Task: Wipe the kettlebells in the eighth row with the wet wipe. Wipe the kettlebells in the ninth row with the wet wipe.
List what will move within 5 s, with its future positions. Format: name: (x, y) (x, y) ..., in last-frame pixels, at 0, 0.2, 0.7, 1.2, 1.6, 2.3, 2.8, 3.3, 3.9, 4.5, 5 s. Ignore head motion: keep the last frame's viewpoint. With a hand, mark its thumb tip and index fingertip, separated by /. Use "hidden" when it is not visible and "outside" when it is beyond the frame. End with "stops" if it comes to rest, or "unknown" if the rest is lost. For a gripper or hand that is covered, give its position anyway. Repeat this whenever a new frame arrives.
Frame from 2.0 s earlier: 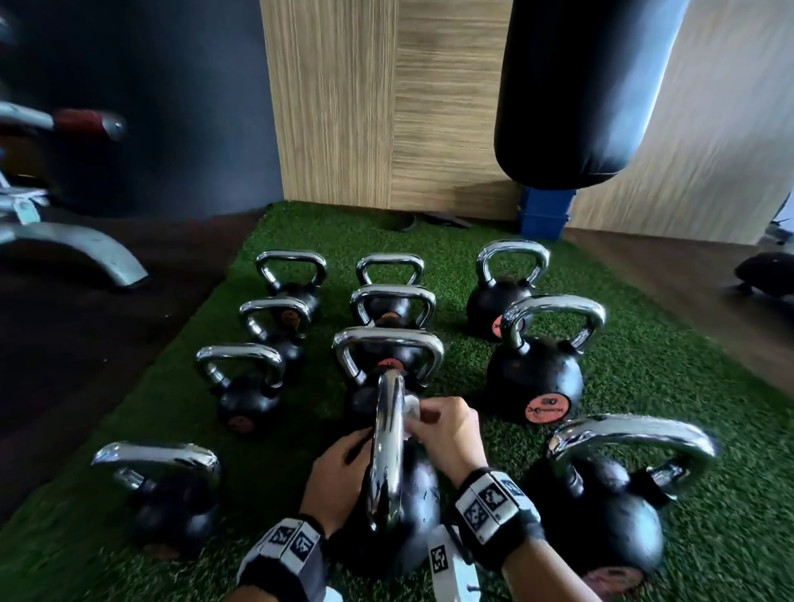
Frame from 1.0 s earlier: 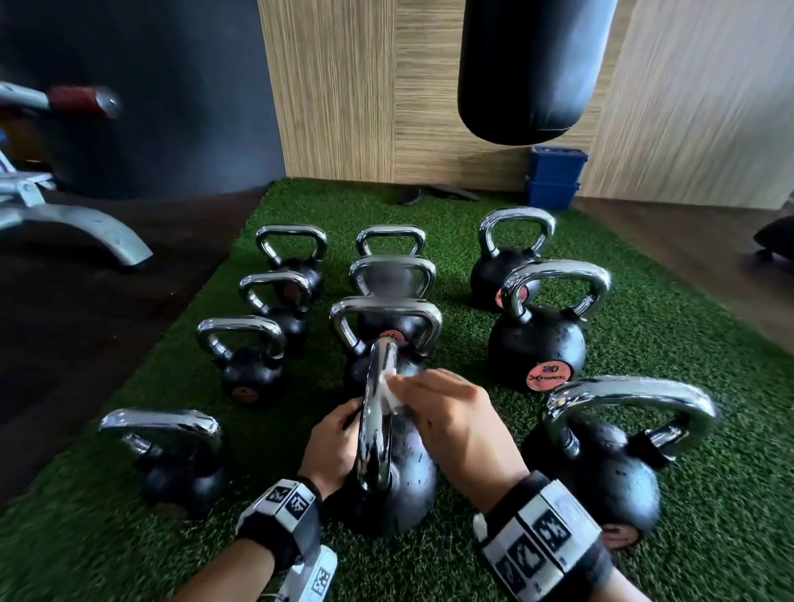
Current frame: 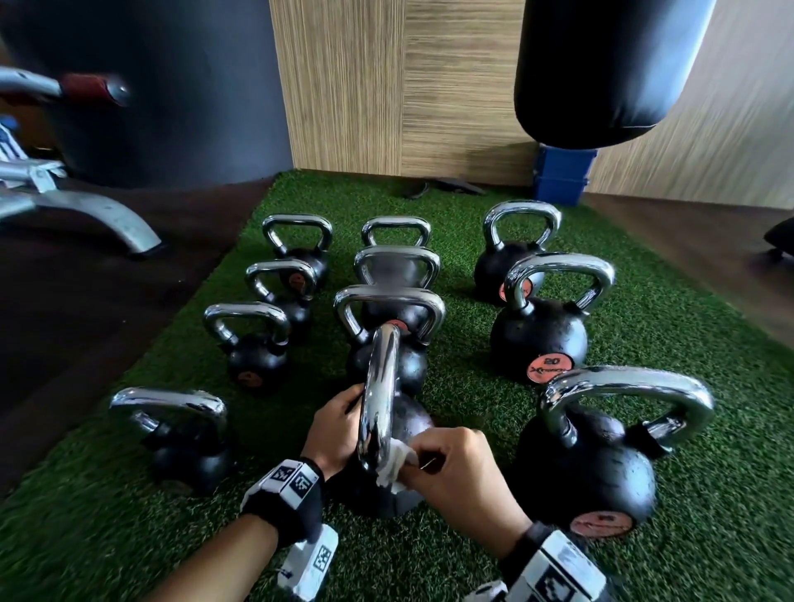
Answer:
white wet wipe: (395, 463) (396, 452) (378, 422) (361, 395) (402, 377) (370, 360) hidden hidden (441, 372) (610, 338) (662, 364)
black kettlebell with chrome handle: (382, 441) (381, 442) (384, 444) (384, 447) (384, 445) (388, 446) (385, 443) (384, 442) (368, 435) (362, 438) (362, 438)
left hand: (375, 416)/(381, 401) (376, 411)/(381, 397) (376, 399)/(384, 388) (376, 398)/(384, 389) (374, 398)/(383, 386) (370, 392)/(378, 384) (374, 384)/(383, 339) (409, 351)/(396, 346) (320, 375)/(320, 353) (533, 382)/(532, 311) (600, 444)/(563, 442)
right hand: (386, 462)/(406, 479) (388, 444)/(413, 471) (386, 430)/(377, 434) (378, 417)/(362, 396) (377, 387)/(390, 373) (399, 355)/(402, 362) (402, 400)/(386, 405) (343, 437)/(368, 422) (414, 402)/(433, 375) (586, 355)/(587, 326) (644, 372)/(648, 348)

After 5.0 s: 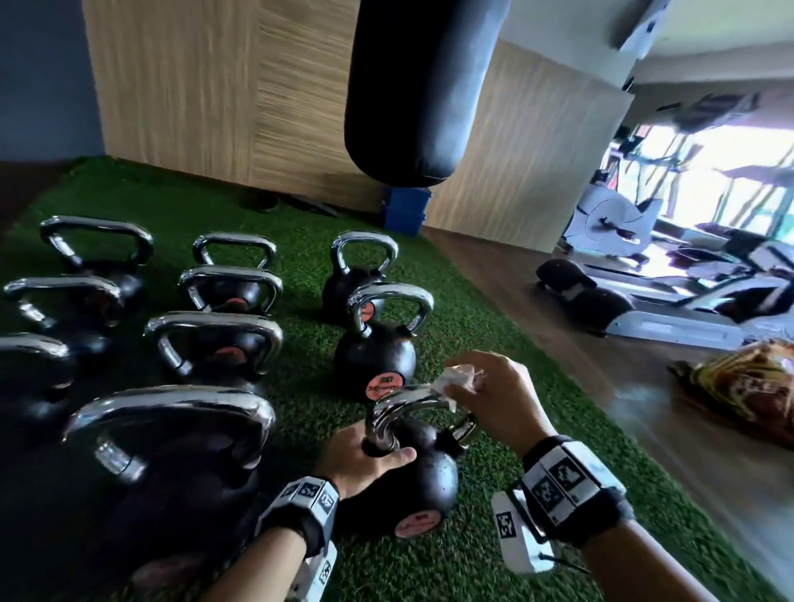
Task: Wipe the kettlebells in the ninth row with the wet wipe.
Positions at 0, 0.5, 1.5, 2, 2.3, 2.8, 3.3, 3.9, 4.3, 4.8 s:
white wet wipe: (454, 381) (442, 379) (486, 392) (497, 428) (477, 452) (473, 438) (447, 392) (426, 383) (376, 401) (364, 444)
black kettlebell with chrome handle: (411, 465) (408, 465) (417, 463) (424, 461) (426, 463) (452, 465) (452, 465) (424, 466) stops
left hand: (415, 453)/(388, 456) (410, 446)/(399, 432) (409, 447)/(395, 447) (411, 449)/(405, 423) (417, 449)/(403, 446) (441, 422)/(440, 432) (444, 383)/(447, 369) (423, 384)/(424, 371) (374, 405)/(369, 394) (381, 449)/(370, 439)
right hand: (442, 389)/(446, 369) (432, 390)/(429, 391) (481, 397)/(477, 387) (485, 426)/(482, 419) (470, 449)/(474, 448) (480, 461)/(472, 420) (458, 411)/(477, 358) (444, 451)/(444, 446) (441, 451)/(440, 439) (444, 458)/(445, 421)

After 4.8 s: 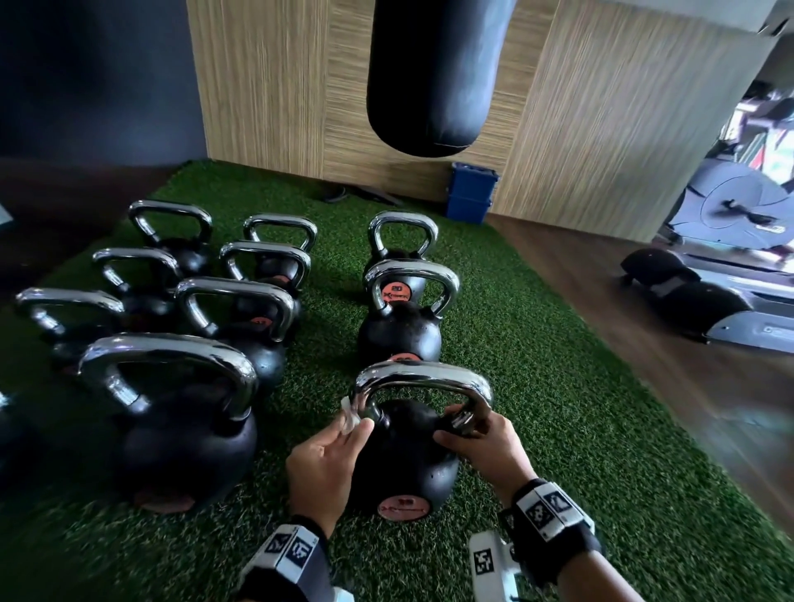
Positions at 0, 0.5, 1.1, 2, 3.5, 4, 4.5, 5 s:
white wet wipe: (349, 415) (400, 365) (419, 346) (412, 398) (424, 354) (444, 385) (446, 362) (448, 357)
left hand: (364, 421)/(357, 411) (405, 376)/(397, 376) (423, 351)/(426, 355) (414, 394)/(416, 384) (400, 350)/(405, 358) (402, 395)/(416, 403) (399, 408)/(411, 404) (398, 396)/(420, 399)
right hand: (432, 441)/(444, 404) (457, 477)/(435, 466) (413, 425)/(428, 398) (417, 422)/(431, 398) (424, 365)/(428, 341) (435, 392)/(441, 401) (438, 365)/(438, 355) (455, 360)/(451, 342)

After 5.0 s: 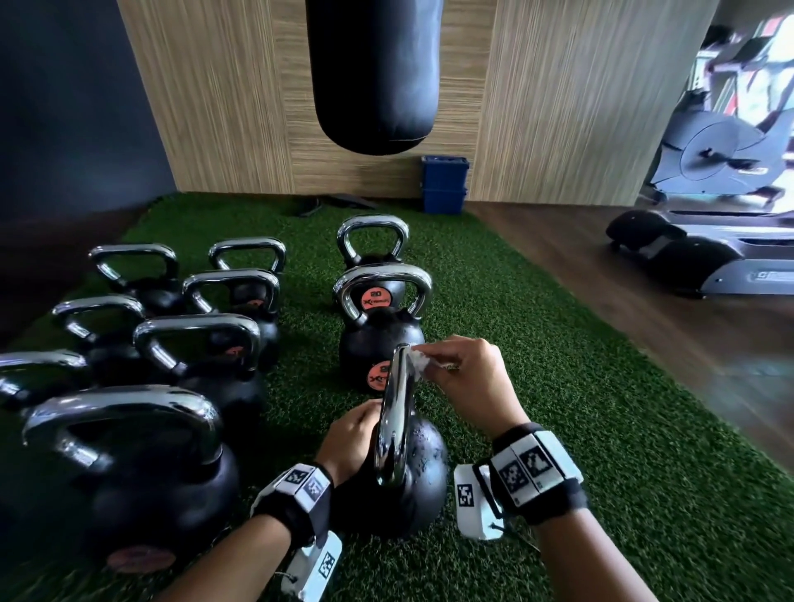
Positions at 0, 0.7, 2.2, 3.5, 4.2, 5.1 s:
white wet wipe: (418, 362) (415, 444) (375, 426) hidden hidden (469, 386)
left hand: (379, 408)/(401, 410) (377, 408)/(397, 409) (378, 409)/(394, 411) (377, 405)/(391, 411) (408, 377)/(426, 366) (361, 414)/(352, 371)
right hand: (425, 365)/(419, 346) (411, 469)/(421, 450) (389, 439)/(374, 421) (410, 384)/(415, 391) (349, 454)/(383, 438) (449, 407)/(457, 377)

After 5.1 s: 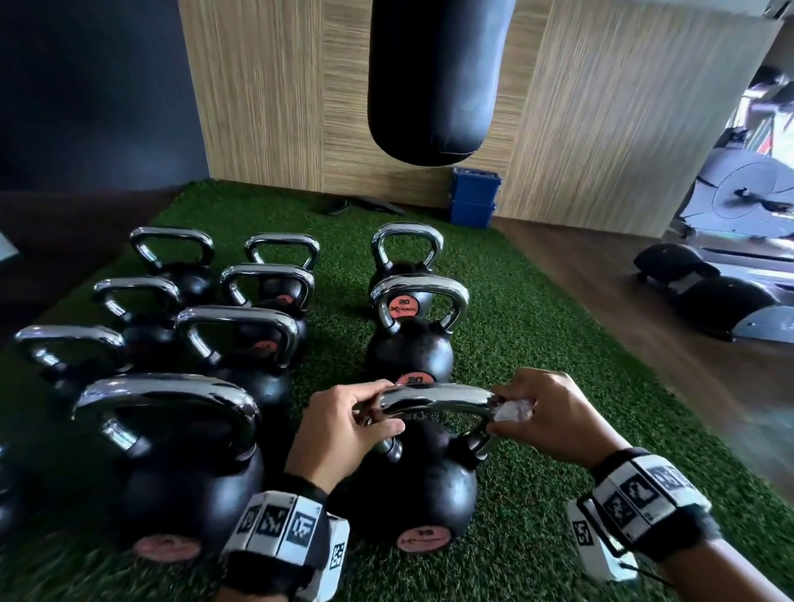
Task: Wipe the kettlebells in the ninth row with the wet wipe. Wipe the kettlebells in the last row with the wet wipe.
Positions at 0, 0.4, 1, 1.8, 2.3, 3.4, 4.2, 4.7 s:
white wet wipe: (512, 411) (513, 386) (470, 273) (425, 271) (448, 278) (479, 293) (430, 254) (409, 271)
black kettlebell with chrome handle: (424, 472) (439, 441) hidden hidden hidden hidden hidden hidden
black kettlebell with chrome handle, marked 20: (412, 339) (412, 339) (412, 339) (419, 336) (421, 334) (428, 328) stops
left hand: (401, 428)/(393, 382) (398, 414)/(404, 351) (389, 349)/(360, 340) (422, 317)/(394, 333) (421, 320)/(389, 319) (353, 313)/(354, 310) (427, 253)/(428, 241) (406, 275)/(411, 261)
right hand: (491, 431)/(500, 400) (508, 397)/(489, 381) (468, 278)/(464, 268) (430, 273)/(422, 275) (458, 280)/(446, 278) (478, 284)/(478, 282) (460, 291)/(468, 255) (435, 330)/(451, 326)

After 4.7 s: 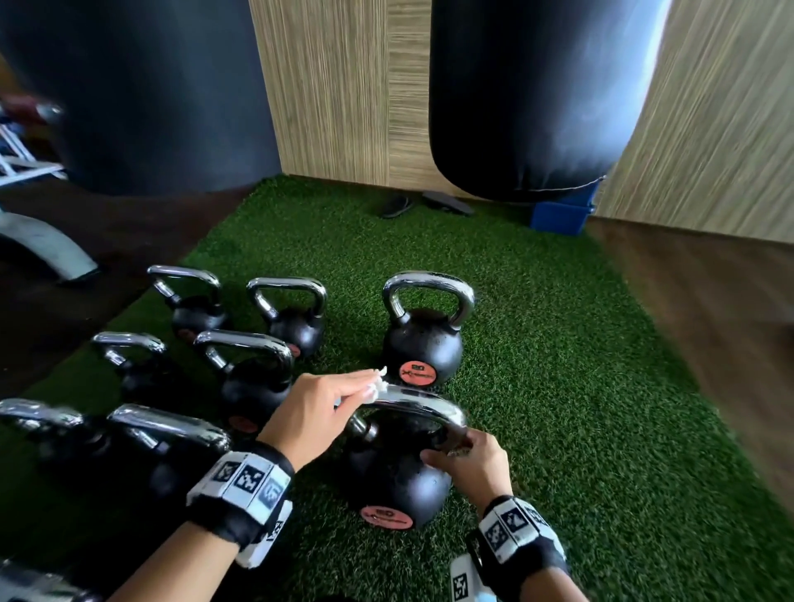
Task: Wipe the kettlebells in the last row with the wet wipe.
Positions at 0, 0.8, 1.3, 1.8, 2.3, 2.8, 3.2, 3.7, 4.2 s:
white wet wipe: (373, 386) (337, 444) (343, 438) (378, 386) (378, 382) (377, 378) (369, 403) (355, 477) (354, 404)
left hand: (368, 393)/(379, 371) (341, 438)/(347, 434) (362, 418)/(356, 418) (386, 387)/(382, 403) (385, 376)/(390, 365) (376, 377)/(384, 365) (373, 402)/(379, 394) (366, 476)/(374, 458) (361, 404)/(360, 388)
right hand: (415, 457)/(443, 447) (416, 463)/(438, 434) (453, 483)/(452, 461) (414, 459)/(404, 455) (399, 458)/(418, 418) (398, 466)/(416, 425) (398, 462)/(417, 421) (398, 462)/(415, 420) (398, 375)/(395, 358)

